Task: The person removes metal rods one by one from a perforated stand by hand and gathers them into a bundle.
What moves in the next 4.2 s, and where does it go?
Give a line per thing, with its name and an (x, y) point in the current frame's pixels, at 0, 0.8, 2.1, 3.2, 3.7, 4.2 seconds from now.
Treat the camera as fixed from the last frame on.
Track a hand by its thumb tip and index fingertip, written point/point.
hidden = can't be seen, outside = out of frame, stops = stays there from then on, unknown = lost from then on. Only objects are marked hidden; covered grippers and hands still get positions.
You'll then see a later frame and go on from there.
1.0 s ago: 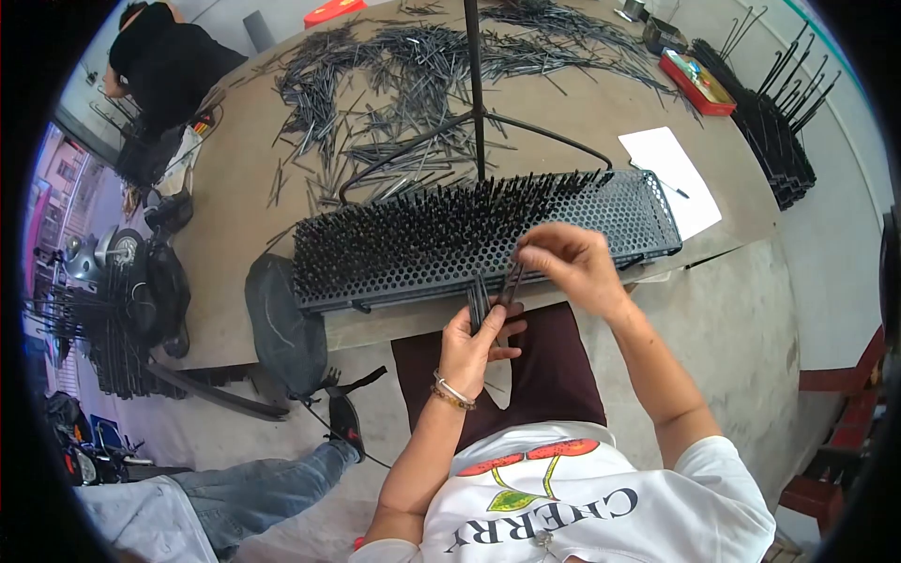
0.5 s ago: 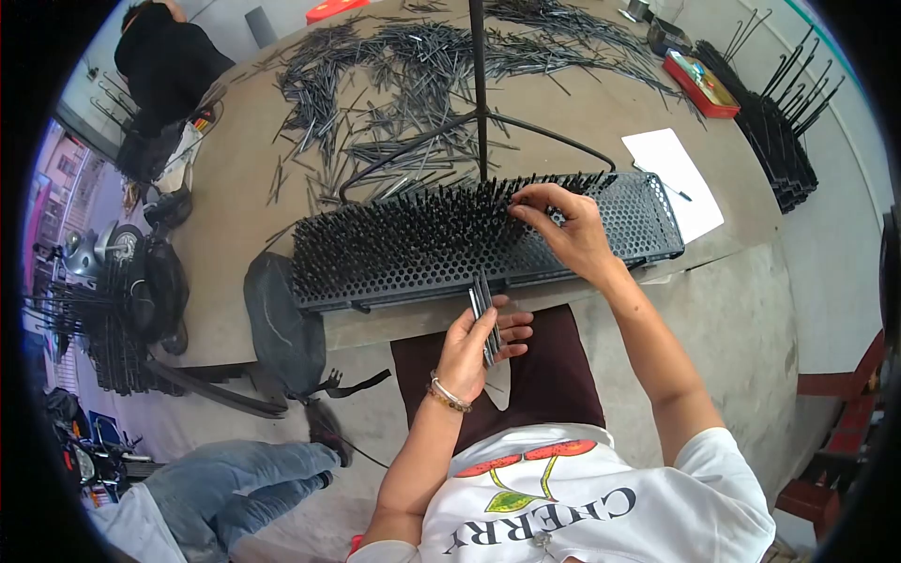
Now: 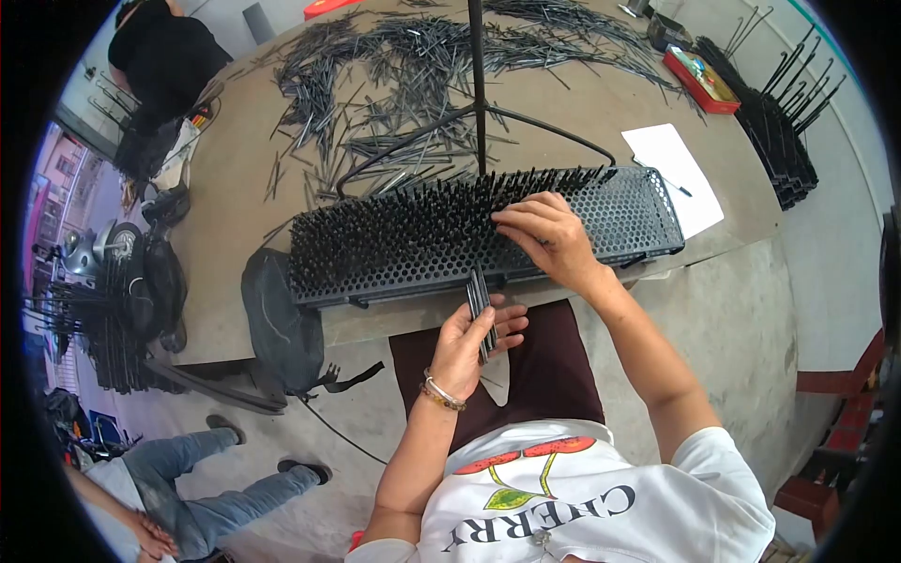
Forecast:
bundle of dark metal rods: (481, 312) (478, 322) (406, 353) (396, 340) (398, 338) (301, 268)
left hand: (489, 309)/(501, 298) (490, 336)/(499, 329) (407, 339)/(426, 328) (396, 331)/(414, 321) (392, 327)/(422, 321) (313, 287)/(336, 286)
right hand: (511, 230)/(501, 213) (495, 312)/(497, 307) (387, 254)/(389, 235) (385, 267)/(373, 257) (390, 313)/(401, 307) (472, 293)/(464, 258)

